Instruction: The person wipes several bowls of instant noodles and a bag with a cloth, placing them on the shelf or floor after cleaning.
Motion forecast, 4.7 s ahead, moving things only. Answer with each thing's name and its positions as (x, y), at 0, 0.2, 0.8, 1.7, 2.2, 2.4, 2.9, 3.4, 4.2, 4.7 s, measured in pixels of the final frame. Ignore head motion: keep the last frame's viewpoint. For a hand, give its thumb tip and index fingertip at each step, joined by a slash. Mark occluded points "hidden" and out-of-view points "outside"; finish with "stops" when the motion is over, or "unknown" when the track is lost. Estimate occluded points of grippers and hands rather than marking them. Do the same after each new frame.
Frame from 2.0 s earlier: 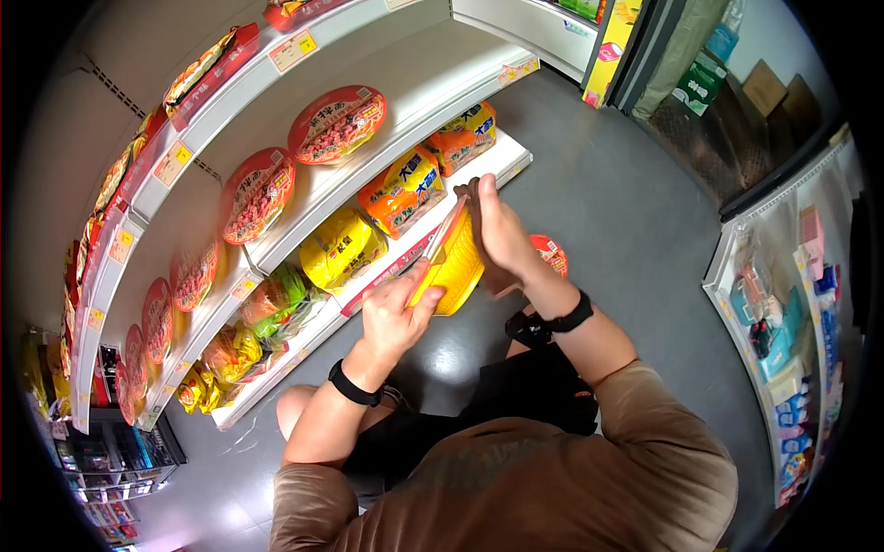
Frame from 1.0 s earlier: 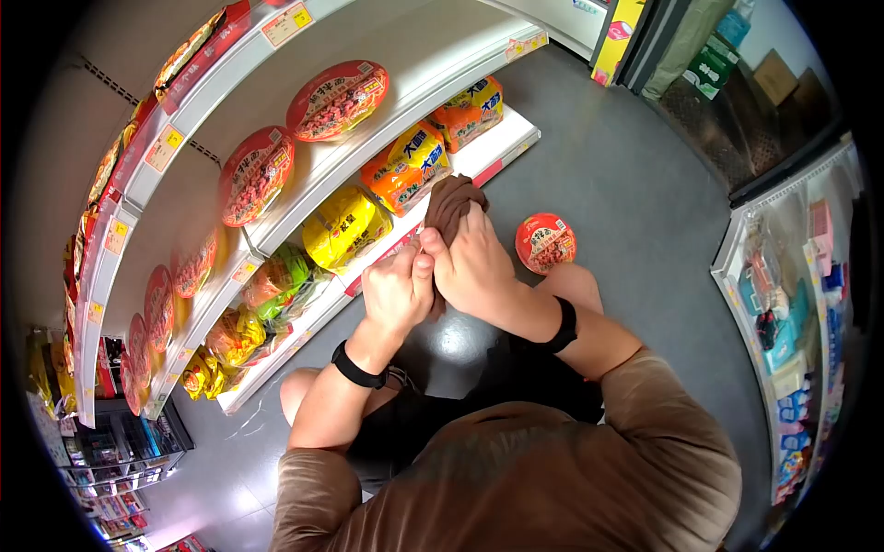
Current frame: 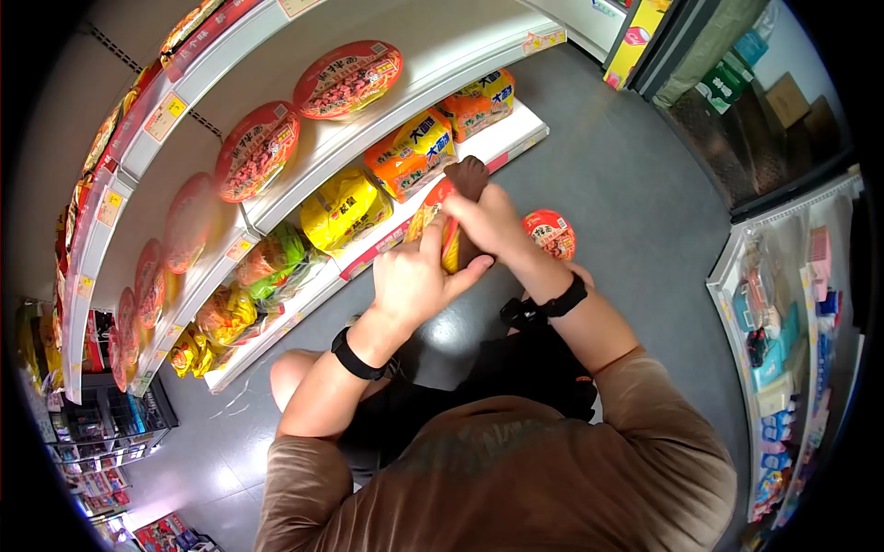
yellow instant noodle bowl with red lid: (435, 225) (462, 216) (461, 229) (453, 220) (445, 221) (430, 218) (438, 237) (446, 256) (428, 242) (439, 271)
brown cloth: (468, 186) (511, 213) (498, 215) (501, 220) (478, 213) (470, 188) (458, 191) (482, 217) (476, 183) (468, 216)
left hand: (486, 265)/(436, 219) (458, 263)/(439, 208) (463, 260)/(440, 232) (471, 261)/(455, 215) (458, 235)/(442, 217) (440, 224)/(429, 216) (425, 213)/(425, 222) (452, 240)/(440, 221) (401, 232)/(394, 237) (435, 256)/(416, 259)
right hand: (450, 199)/(451, 200) (491, 162)/(470, 173) (506, 138)/(454, 167) (489, 168)/(472, 179) (481, 157)/(459, 197) (447, 202)/(464, 174) (430, 209)/(454, 191) (464, 183)/(456, 186) (469, 200)/(458, 182) (480, 153)/(475, 199)

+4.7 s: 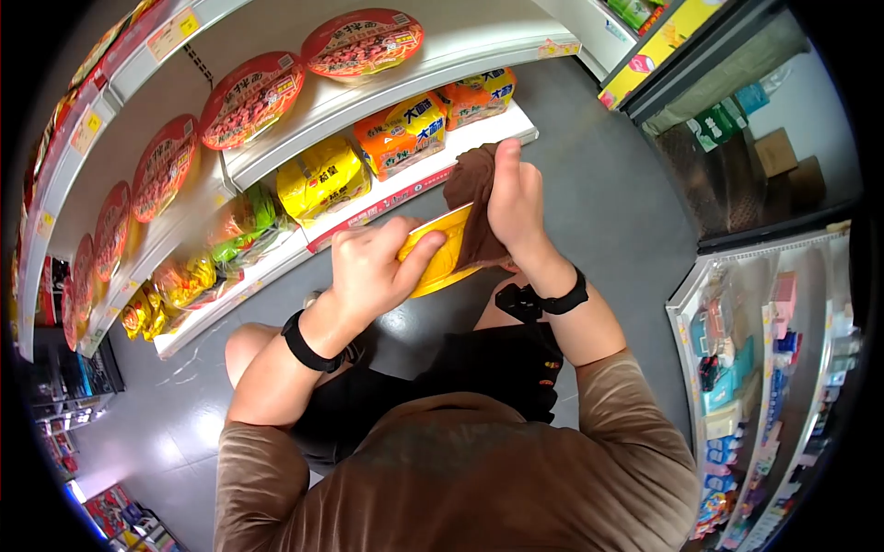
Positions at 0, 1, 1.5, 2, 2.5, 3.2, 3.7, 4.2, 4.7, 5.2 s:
yellow instant noodle bowl with red lid: (439, 251) (450, 266) (440, 263) (460, 227) (431, 255) (419, 197) (411, 196) (428, 170) (629, 202) (674, 143)
brown cloth: (475, 200) (478, 209) (476, 213) (520, 206) (450, 168) (472, 195) (447, 192) (473, 200) (635, 270) (651, 248)
left hand: (438, 235)/(416, 236) (453, 233)/(439, 215) (439, 216)/(425, 202) (420, 210)/(429, 190) (428, 222)/(417, 223) (367, 163)/(400, 164) (362, 173)/(392, 171) (367, 145)/(395, 145) (614, 249)/(636, 236) (629, 179)/(632, 96)
right hand: (504, 138)/(481, 185) (469, 169)/(482, 190) (462, 192)/(464, 201) (520, 142)/(500, 158) (422, 222)/(437, 199) (464, 210)/(474, 181) (447, 212)/(468, 165) (481, 194)/(488, 158) (674, 202)/(628, 191) (693, 186)/(672, 173)

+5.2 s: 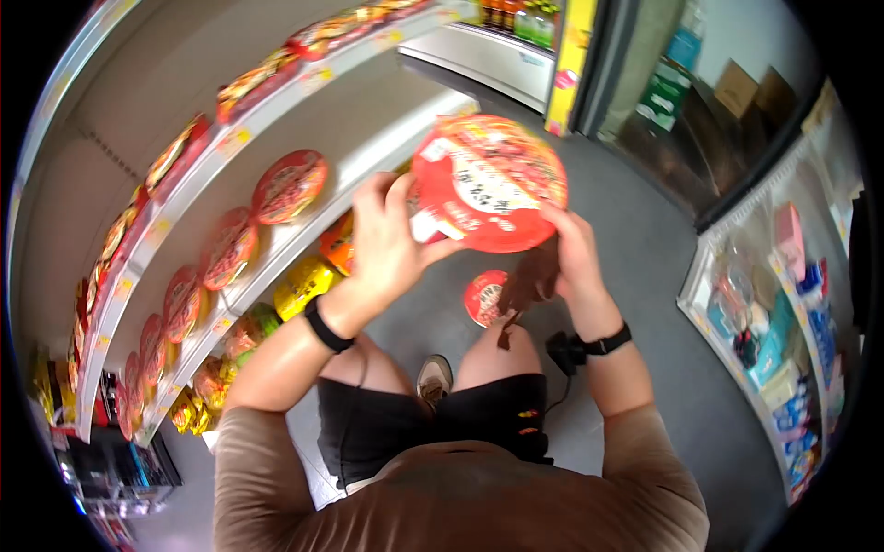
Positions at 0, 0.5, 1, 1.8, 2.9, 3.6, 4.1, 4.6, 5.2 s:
yellow instant noodle bowl with red lid: (489, 184) (552, 115) (420, 111) (367, 130) (366, 133) (359, 134) stops
yellow instant noodle bowl with red lid: (488, 298) (488, 298) (488, 298) (488, 298) (492, 298) (490, 175) (476, 148) (491, 156) (479, 157)
brown cloth: (529, 282) (549, 247) (527, 157) (507, 121) (523, 297) (533, 199) (539, 180) (498, 147) (492, 152)
left hand: (461, 237)/(413, 176) (530, 154)/(496, 115) (379, 103)/(376, 110) (343, 108)/(329, 104) (380, 147)/(364, 129) (435, 163)/(425, 164) (453, 161)/(468, 157) (458, 154)/(479, 152) (445, 158)/(462, 153)
right hand: (550, 204)/(533, 200) (572, 177)/(575, 178) (518, 111)/(526, 121) (508, 77)/(504, 92) (506, 286)/(512, 277) (517, 177)/(518, 174) (532, 142)/(534, 145) (502, 138)/(510, 121) (488, 165)/(493, 148)

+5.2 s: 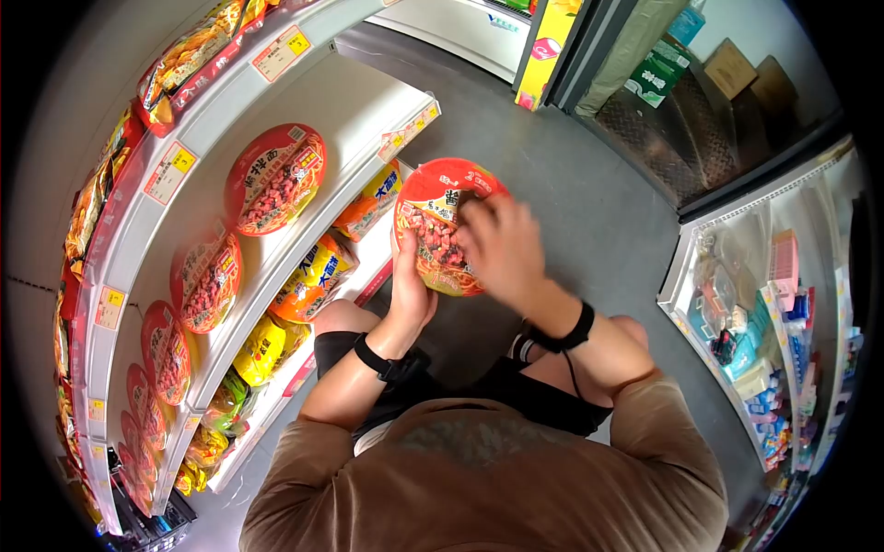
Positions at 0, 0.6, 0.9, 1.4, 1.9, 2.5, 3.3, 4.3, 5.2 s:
yellow instant noodle bowl with red lid: (450, 225) (474, 249) (427, 209) (461, 248) (453, 225) (435, 236) (436, 229) (433, 258) (430, 216)
brown cloth: (470, 214) (479, 182) (439, 241) (469, 198) (428, 248) (492, 204) (509, 186) (483, 207) (472, 268)
left hand: (400, 228)/(424, 207) (445, 250)/(436, 215) (390, 237)/(386, 201) (442, 265)/(421, 223) (388, 252)/(423, 221) (395, 234)/(409, 212) (385, 234)/(409, 221) (428, 269)/(423, 249) (361, 220)/(392, 214)
right hand: (463, 234)/(471, 208) (478, 192)/(484, 178) (441, 263)/(435, 246) (463, 218)/(467, 194) (431, 272)/(425, 254) (484, 219)/(490, 203) (485, 199)/(482, 176) (476, 226)/(487, 209) (498, 206)/(479, 203)

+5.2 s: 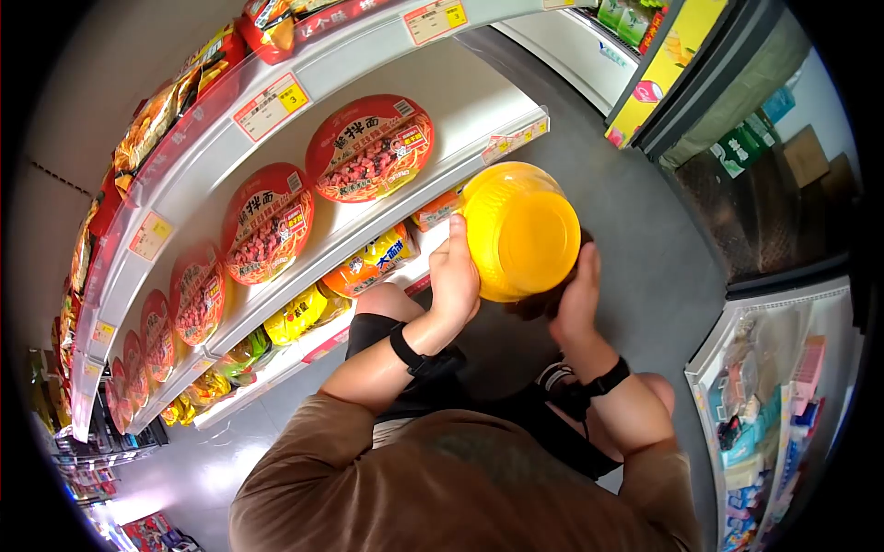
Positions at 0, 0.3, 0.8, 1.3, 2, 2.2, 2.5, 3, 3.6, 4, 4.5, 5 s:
yellow instant noodle bowl with red lid: (518, 232) (532, 288) (525, 234) (509, 295) (552, 266) (535, 242) (527, 223) (546, 280) (504, 239) (540, 270) (529, 252) (521, 241)
brown cloth: (548, 297) (555, 240) (539, 300) (525, 275) (544, 296) (548, 300) (544, 289) (542, 281) (540, 268) (565, 238) (502, 268) (527, 286)
left hand: (456, 218)/(487, 220) (520, 265)/(510, 278) (469, 229)/(488, 245) (515, 292)/(501, 281) (504, 303)/(507, 276) (489, 283)/(494, 251) (505, 261)/(513, 249) (542, 341)/(540, 272) (492, 233)/(520, 219) (541, 302)/(527, 248) (477, 228)/(519, 227) (462, 216)/(503, 212)
right hand: (592, 244)/(572, 234) (552, 256)/(548, 233) (567, 244)/(537, 234) (518, 298)/(523, 263) (612, 237)/(562, 227) (591, 247)/(555, 230) (574, 258)/(533, 246) (580, 232)/(527, 228) (513, 298)/(529, 261) (560, 238)/(563, 220) (498, 298)/(502, 271) (524, 310)/(523, 294)

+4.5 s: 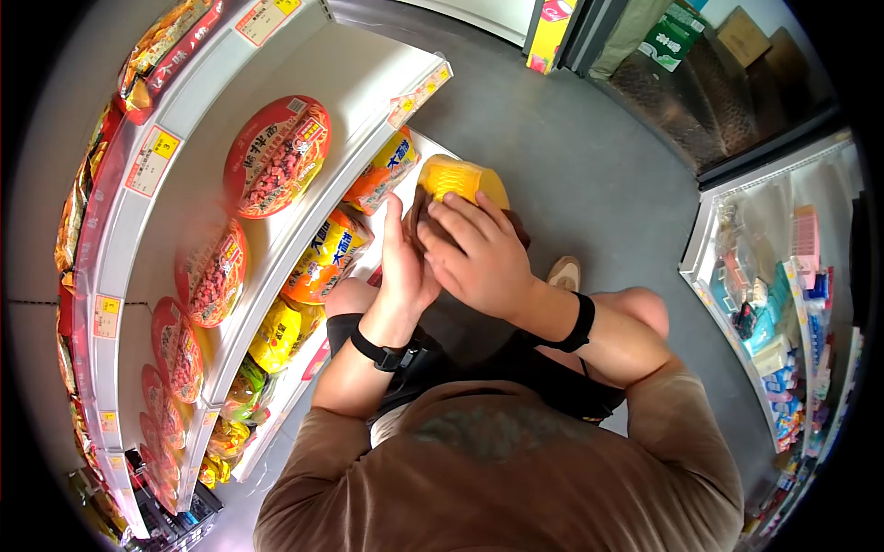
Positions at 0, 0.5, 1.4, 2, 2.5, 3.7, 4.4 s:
yellow instant noodle bowl with red lid: (461, 200) (454, 192) (458, 224) (428, 210) (387, 55) (359, 64) (359, 64)
brown cloth: (428, 225) (457, 235) (511, 191) (522, 222) (526, 163) (438, 159) (405, 161)
left hand: (390, 195)/(438, 179) (378, 188)/(420, 170) (378, 207)/(410, 211) (395, 250)/(388, 225) (429, 98)/(426, 56) (498, 136)/(478, 125) (307, 461)/(317, 455)
right hand: (435, 257)/(429, 228) (464, 261)/(454, 244) (506, 156)/(493, 154) (507, 176)/(518, 168) (514, 123)/(518, 119) (412, 163)/(412, 166) (370, 156)/(380, 155)

